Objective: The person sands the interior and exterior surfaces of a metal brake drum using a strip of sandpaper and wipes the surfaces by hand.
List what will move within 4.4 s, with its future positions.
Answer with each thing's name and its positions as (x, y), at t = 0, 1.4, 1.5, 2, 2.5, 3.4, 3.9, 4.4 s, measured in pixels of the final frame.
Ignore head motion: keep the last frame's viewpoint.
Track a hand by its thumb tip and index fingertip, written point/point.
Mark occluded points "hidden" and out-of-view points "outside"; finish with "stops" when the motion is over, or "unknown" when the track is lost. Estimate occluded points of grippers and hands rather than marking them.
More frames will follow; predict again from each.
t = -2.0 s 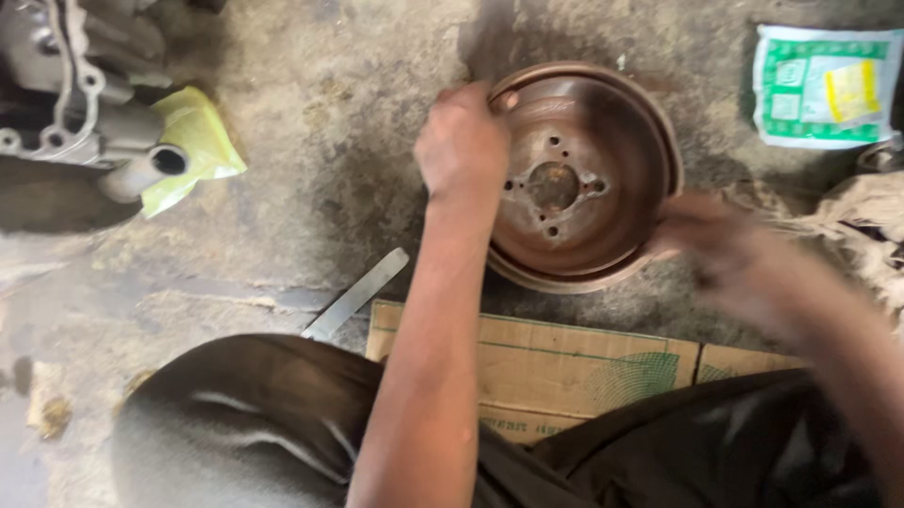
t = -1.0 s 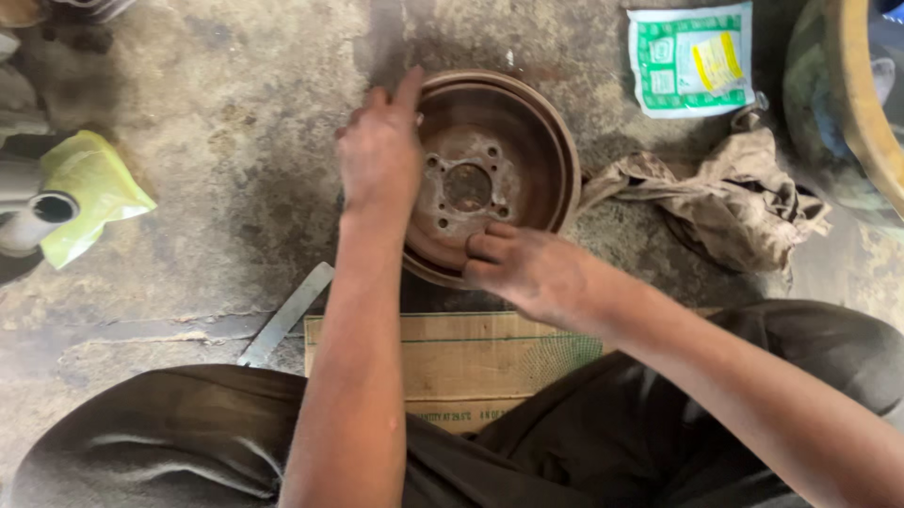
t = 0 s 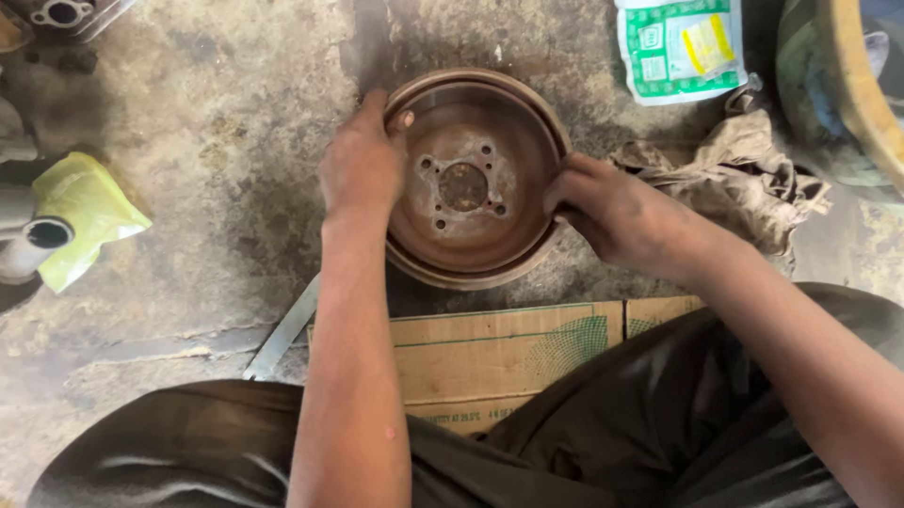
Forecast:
dark brown sandpaper strip: (562, 210) (559, 230) (537, 264) (548, 249) (565, 207) (573, 183) (548, 241) (575, 184)
left hand: (405, 124)/(386, 112) (402, 123)/(381, 105) (401, 124)/(379, 108) (400, 130)/(375, 106) (404, 126)/(376, 109) (402, 165)/(352, 136) (403, 133)/(398, 73) (388, 153)/(374, 137)
right hand: (562, 222)/(551, 208) (568, 233)/(577, 222) (528, 253)/(545, 255) (548, 236)/(547, 236) (572, 198)/(577, 205) (573, 186)/(571, 176) (547, 239)/(548, 241) (573, 191)/(573, 185)

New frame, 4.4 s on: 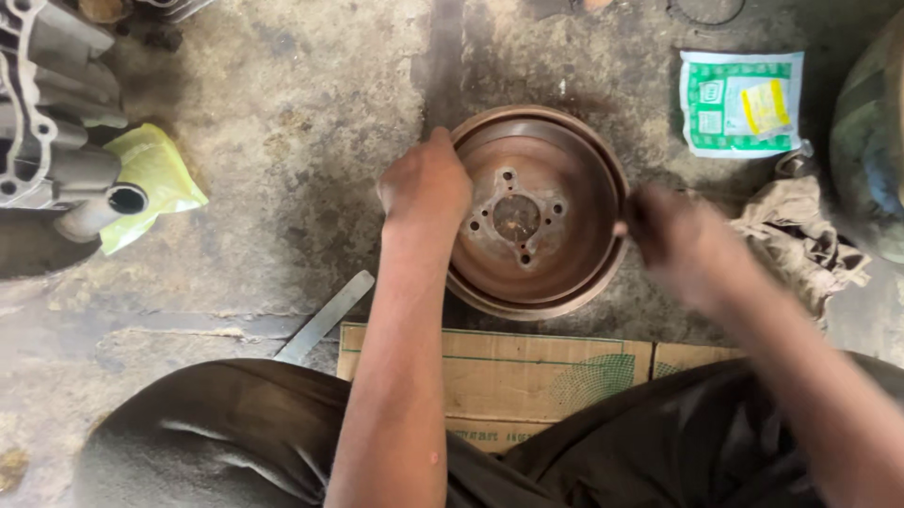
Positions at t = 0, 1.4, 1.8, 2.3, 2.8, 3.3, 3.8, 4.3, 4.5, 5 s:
rusty metal brake drum: (524, 212) (523, 208) (519, 210) (510, 220) (514, 224) (514, 222) (511, 212) (509, 216) (511, 220) (505, 229)
dark brown sandpaper strip: (631, 219) (613, 177) (610, 172) (581, 291) (577, 315) (608, 265) (606, 239) (596, 276) (611, 235) (584, 305)
left hand: (452, 167)/(440, 149) (463, 149)/(457, 119) (462, 156)/(453, 120) (446, 149)/(468, 111) (467, 168)/(480, 116) (466, 147)/(481, 109) (463, 139)/(484, 94) (455, 144)/(481, 96) (457, 157)/(452, 116) (481, 151)/(481, 116)
right hand: (630, 226)/(629, 219) (621, 192)/(625, 173) (613, 188)/(619, 180) (565, 293)/(575, 295) (586, 319)/(573, 308) (621, 268)/(608, 261) (626, 253)/(601, 227) (609, 273)/(581, 254) (615, 240)/(605, 233) (606, 310)/(574, 301)

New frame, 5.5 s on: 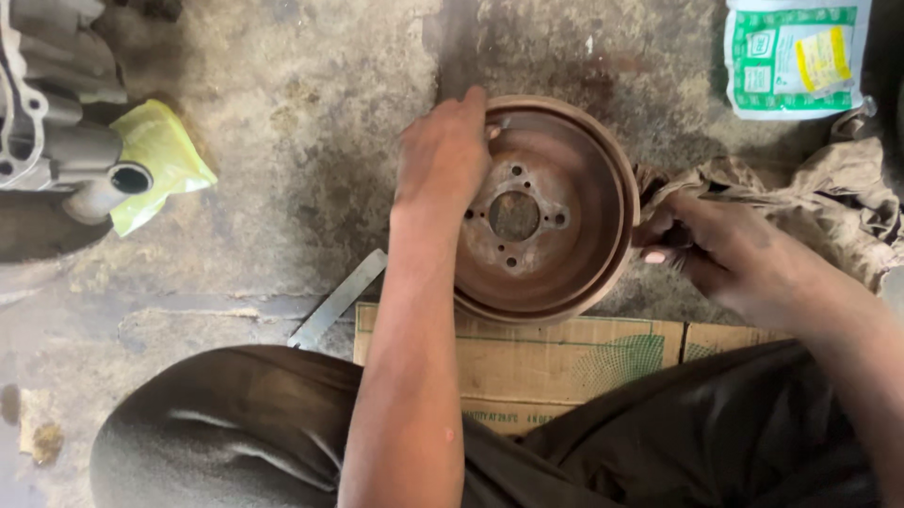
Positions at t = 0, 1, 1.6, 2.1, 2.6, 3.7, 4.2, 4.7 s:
dark brown sandpaper strip: (670, 240) (608, 239) (587, 283) (641, 222) (610, 263) (615, 255) (589, 310) (638, 242)
right hand: (669, 253)/(640, 231) (612, 239)/(619, 228) (584, 282)/(580, 287) (637, 235)/(620, 226) (625, 256)/(611, 251) (624, 256)/(613, 257) (588, 289)/(589, 291) (630, 254)/(613, 249)

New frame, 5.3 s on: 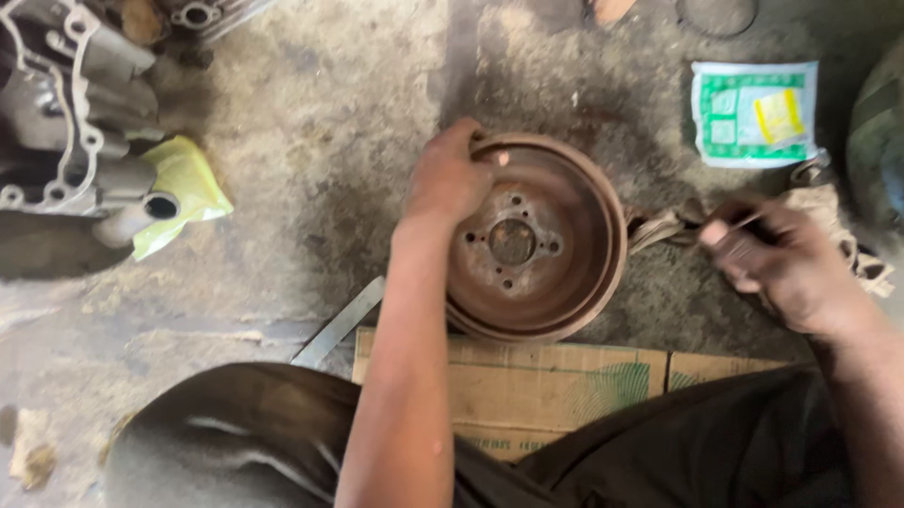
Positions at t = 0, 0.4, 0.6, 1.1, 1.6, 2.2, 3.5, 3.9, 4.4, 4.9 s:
rusty metal brake drum: (521, 237) (520, 240) (525, 239) (518, 235) (571, 229) (597, 177) (591, 166) (607, 167) (586, 165) (628, 130)
dark brown sandpaper strip: (737, 226) (652, 349) (637, 359) stops
dirty beige rag: (805, 233) (805, 233) (805, 233) (811, 277) (842, 285) stops
left hand: (499, 165)/(488, 149) (467, 128)/(446, 149) (485, 176)/(431, 193) (471, 195)/(428, 178) (531, 168)/(533, 149) (552, 139)/(570, 114) (534, 69)/(521, 132) (593, 56)/(556, 127) (558, 56)/(528, 138) (523, 107)/(530, 112)
right hand: (712, 233)/(707, 239) (667, 316)/(658, 348) (670, 268)/(673, 261) (738, 287)/(747, 288) (671, 201)/(647, 194) (709, 163)/(670, 142) (650, 207)/(684, 174) (639, 207)/(666, 174) (634, 206)/(669, 176) (694, 164)/(718, 146)

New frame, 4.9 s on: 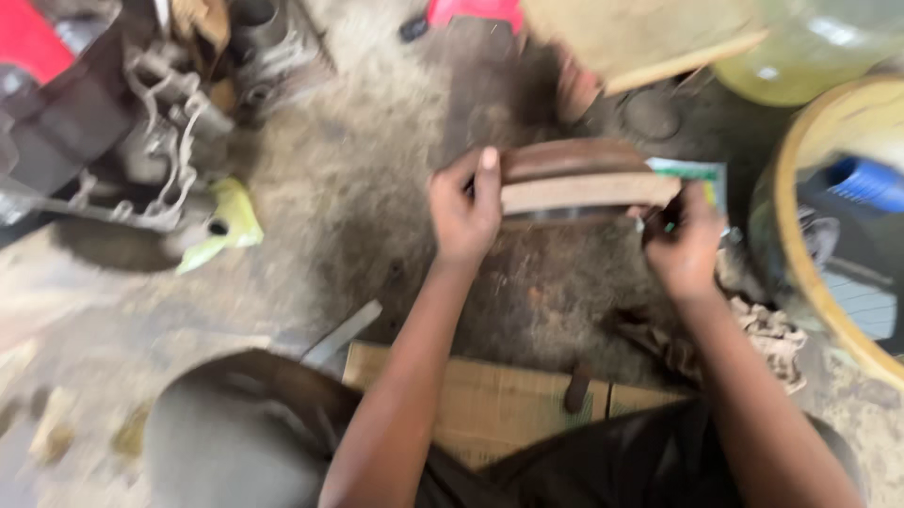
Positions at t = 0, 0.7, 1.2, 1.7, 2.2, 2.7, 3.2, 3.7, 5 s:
rusty metal brake drum: (579, 181) (605, 160) (621, 145) (618, 148) (613, 148) (612, 156) (600, 154) (587, 188) (562, 216)
left hand: (489, 154)/(499, 161) (535, 113)/(546, 103) (547, 91)/(564, 99) (556, 86)/(566, 99) (544, 89)/(557, 109) (535, 100)/(551, 109) (519, 99)/(539, 110) (489, 156)/(481, 117) (457, 141)/(451, 119)
right hand: (642, 215)/(659, 200) (676, 187)/(690, 166) (671, 176)/(696, 171) (674, 179)/(691, 166) (667, 183)/(685, 170) (672, 183)/(682, 167) (664, 189)/(678, 159) (698, 169)/(655, 153) (530, 249)/(535, 212)

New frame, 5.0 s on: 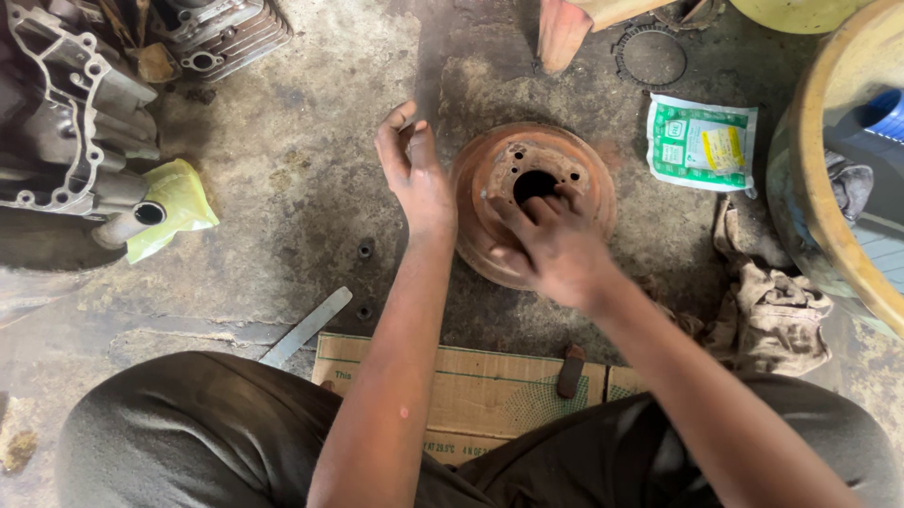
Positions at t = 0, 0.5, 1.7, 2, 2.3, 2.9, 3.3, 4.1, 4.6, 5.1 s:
rusty metal brake drum: (534, 203) (531, 193) (529, 235) (509, 240) (504, 242) (480, 245) (476, 242) (478, 244) (485, 242) (481, 234)
dark brown sandpaper strip: (571, 371) (571, 371) (571, 371) (571, 371) (571, 371) (571, 371) (571, 371) (571, 393) (559, 345) (579, 212)
left hand: (419, 128)/(412, 104) (374, 64)/(388, 53) (451, 242)/(435, 240) (425, 225)/(407, 228) (417, 230)/(413, 235) (405, 238)/(404, 245) (403, 233)/(399, 239) (413, 224)/(387, 218) (416, 226)/(388, 226) (415, 234)/(381, 220)
right hand: (501, 240)/(506, 201) (508, 233)/(511, 205) (636, 163)/(560, 192) (580, 185)/(522, 205) (575, 194)/(535, 209) (564, 189)/(555, 229) (560, 198)/(547, 220) (583, 376)/(575, 334) (565, 353)/(550, 325) (562, 218)/(580, 219)

